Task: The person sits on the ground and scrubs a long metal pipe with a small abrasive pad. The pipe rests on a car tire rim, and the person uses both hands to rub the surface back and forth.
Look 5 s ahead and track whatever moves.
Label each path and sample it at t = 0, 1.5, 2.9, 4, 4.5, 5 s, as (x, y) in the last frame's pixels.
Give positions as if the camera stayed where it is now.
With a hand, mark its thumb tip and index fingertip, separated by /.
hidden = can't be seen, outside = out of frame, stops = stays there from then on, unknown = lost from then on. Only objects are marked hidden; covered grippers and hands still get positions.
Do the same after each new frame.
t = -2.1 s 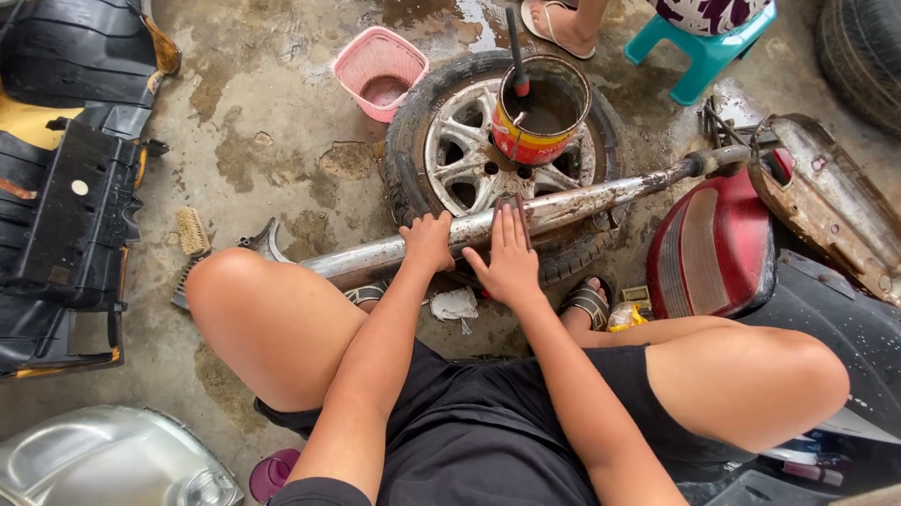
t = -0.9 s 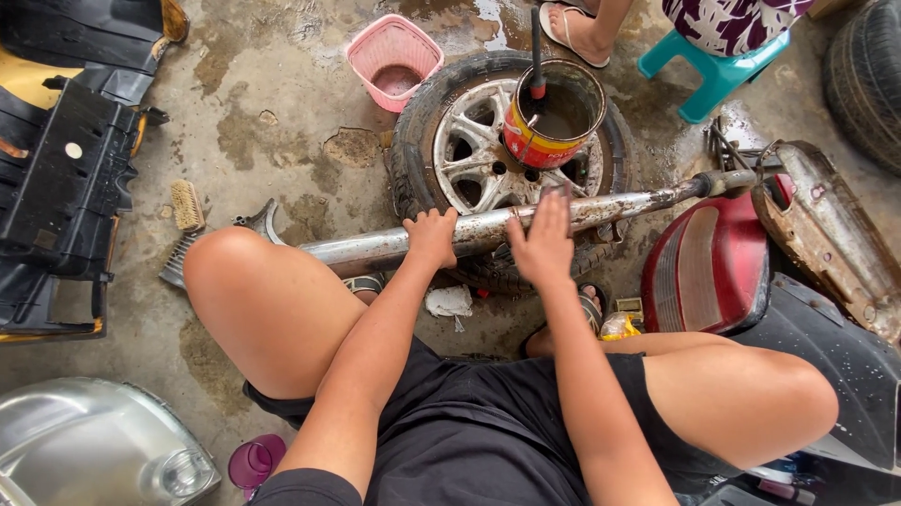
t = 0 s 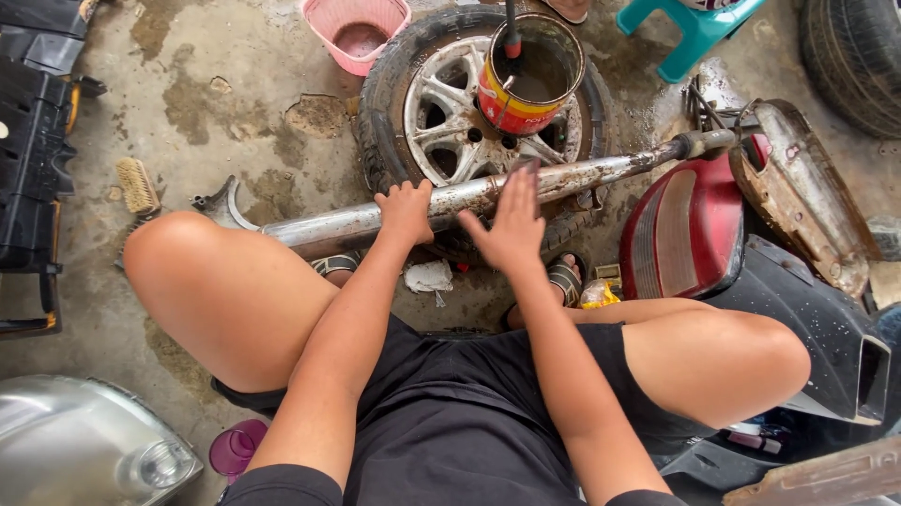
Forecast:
dark red abrasive pad: (525, 174) (525, 188) (525, 175) (517, 177) (545, 161) (537, 162)
right hand: (459, 210)/(512, 177) (465, 222)/(510, 191) (473, 206)/(510, 177) (463, 217)/(501, 182) (490, 192)/(534, 164) (480, 192)/(527, 164)

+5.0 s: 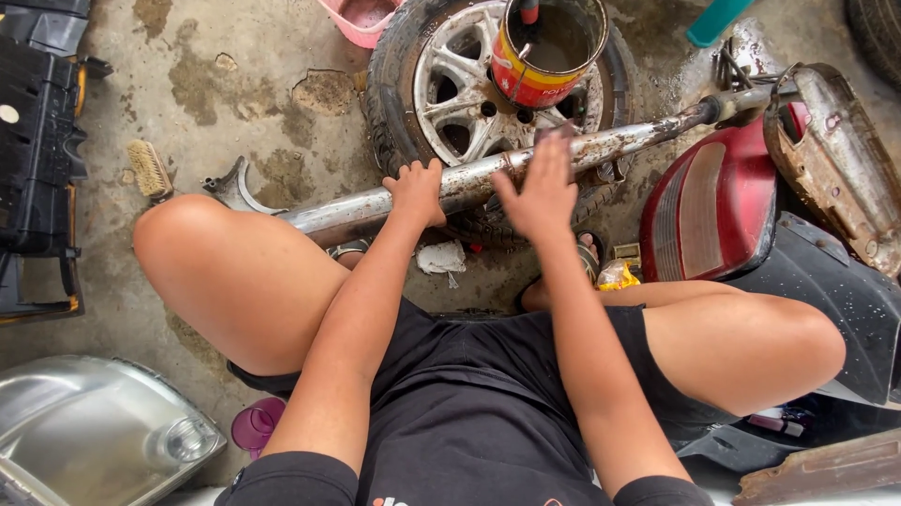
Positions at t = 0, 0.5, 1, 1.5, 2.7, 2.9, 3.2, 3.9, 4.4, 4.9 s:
dark red abrasive pad: (555, 139) (525, 156) (559, 143) (536, 158) (520, 160) (581, 146) (573, 142) (559, 140) (572, 141) (525, 156)
right hand: (493, 172)/(544, 141) (460, 198)/(509, 159) (504, 170)/(548, 146) (464, 207)/(527, 158) (455, 211)/(512, 163) (508, 176)/(570, 146) (508, 175)/(566, 140) (500, 176)/(551, 139) (506, 173)/(560, 139) (463, 208)/(511, 160)

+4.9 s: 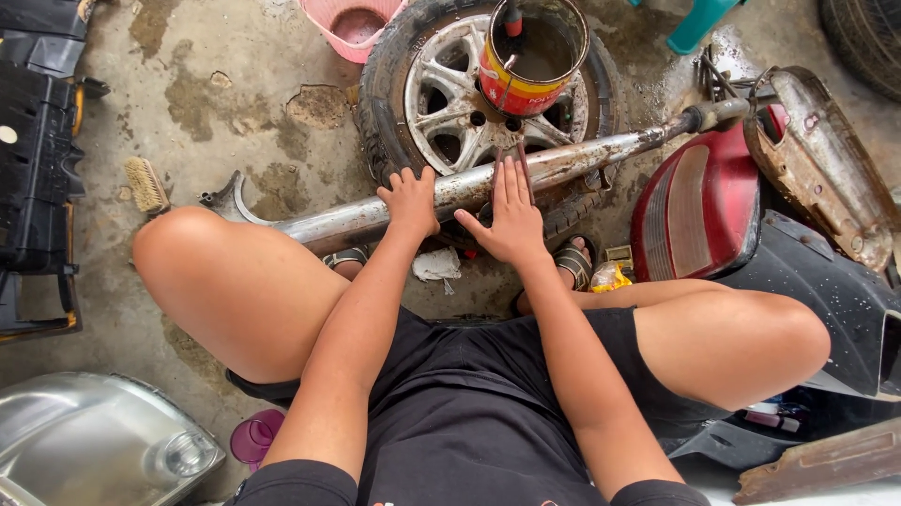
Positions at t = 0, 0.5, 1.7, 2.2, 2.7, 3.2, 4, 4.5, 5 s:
dark red abrasive pad: (512, 160) (538, 151) (519, 164) (518, 163) (535, 152) (514, 176) (512, 176) (542, 158) (553, 153)
right hand: (454, 213)/(499, 164) (487, 182)/(526, 152) (460, 197)/(505, 168) (460, 194)/(505, 166) (482, 178)/(524, 154) (453, 205)/(500, 178) (454, 215)/(502, 179) (485, 181)/(533, 154) (492, 177)/(540, 155)

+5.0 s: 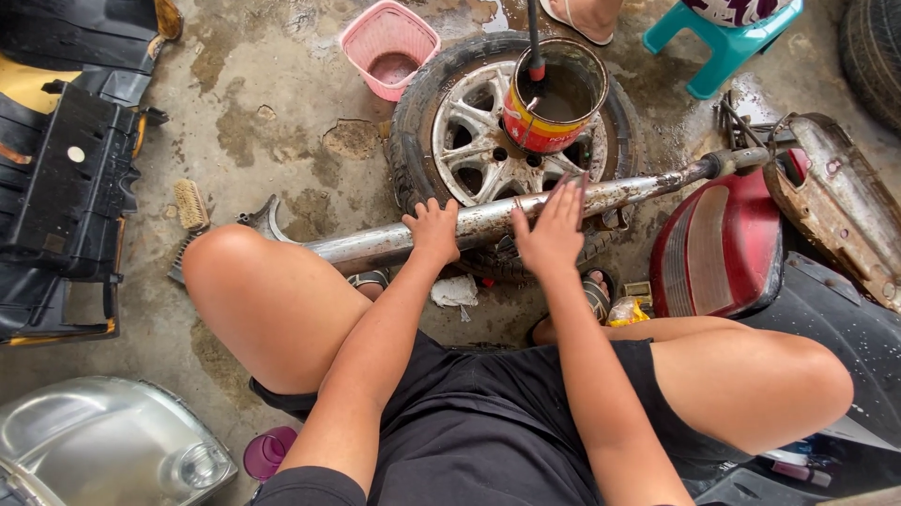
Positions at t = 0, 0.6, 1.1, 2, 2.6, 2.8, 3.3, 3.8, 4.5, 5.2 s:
dark red abrasive pad: (572, 188) (551, 200) (574, 185) (550, 206) (550, 190) (548, 198) (571, 191) (548, 198) (550, 210) (588, 203)
right hand: (512, 208)/(559, 190) (485, 234)/(540, 202) (509, 213)/(564, 184) (490, 239)/(538, 209) (498, 219)/(539, 194) (495, 229)/(536, 201) (519, 217)/(561, 193) (501, 230)/(535, 201) (500, 249)/(538, 215) (538, 222)/(577, 199)

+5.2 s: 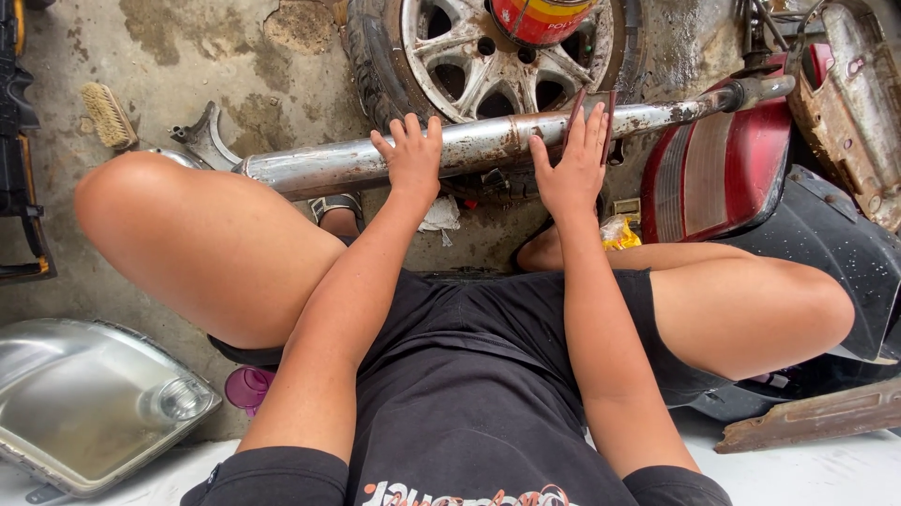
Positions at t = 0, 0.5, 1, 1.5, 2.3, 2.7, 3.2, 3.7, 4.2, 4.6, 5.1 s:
dark red abrasive pad: (594, 114) (599, 113) (598, 113) (571, 116) (573, 102) (564, 106) (540, 115) (576, 97) (555, 110) (547, 112) (534, 117)
right hand: (534, 139)/(581, 108) (553, 127)/(586, 104) (541, 130)/(591, 106) (502, 152)/(559, 120) (499, 134)/(557, 102) (493, 134)/(549, 105) (476, 152)/(526, 121) (509, 124)/(561, 98) (485, 141)/(540, 110) (475, 148)/(534, 114) (470, 156)/(521, 122)

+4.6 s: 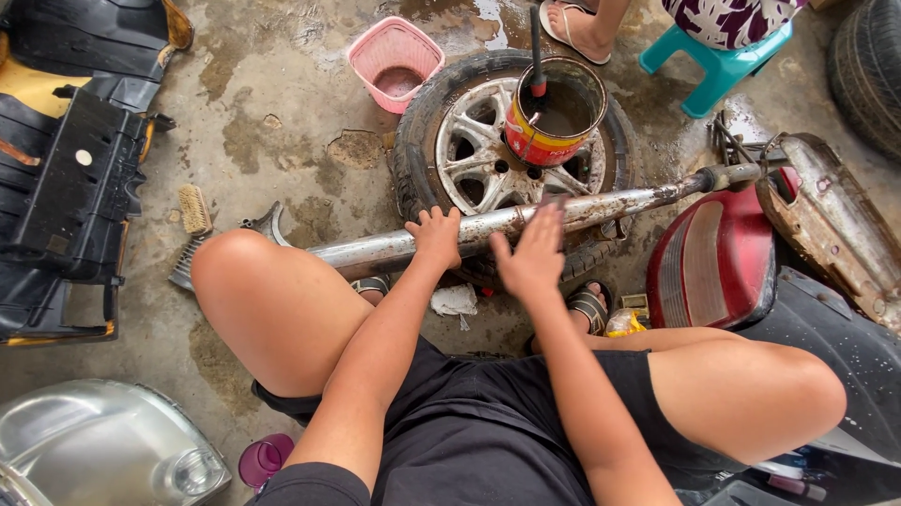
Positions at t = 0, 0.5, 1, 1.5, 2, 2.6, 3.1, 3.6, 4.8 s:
dark red abrasive pad: (550, 208) (540, 211) (570, 199) (585, 196) (572, 199) (531, 205) (550, 199) (573, 196) (548, 208)
right hand: (492, 234)/(541, 210) (488, 239)/(530, 215) (519, 216)/(560, 200) (531, 217)/(575, 196) (515, 218)/(559, 199) (481, 237)/(520, 212) (502, 224)/(542, 202) (521, 215)/(563, 196) (488, 236)/(539, 207)

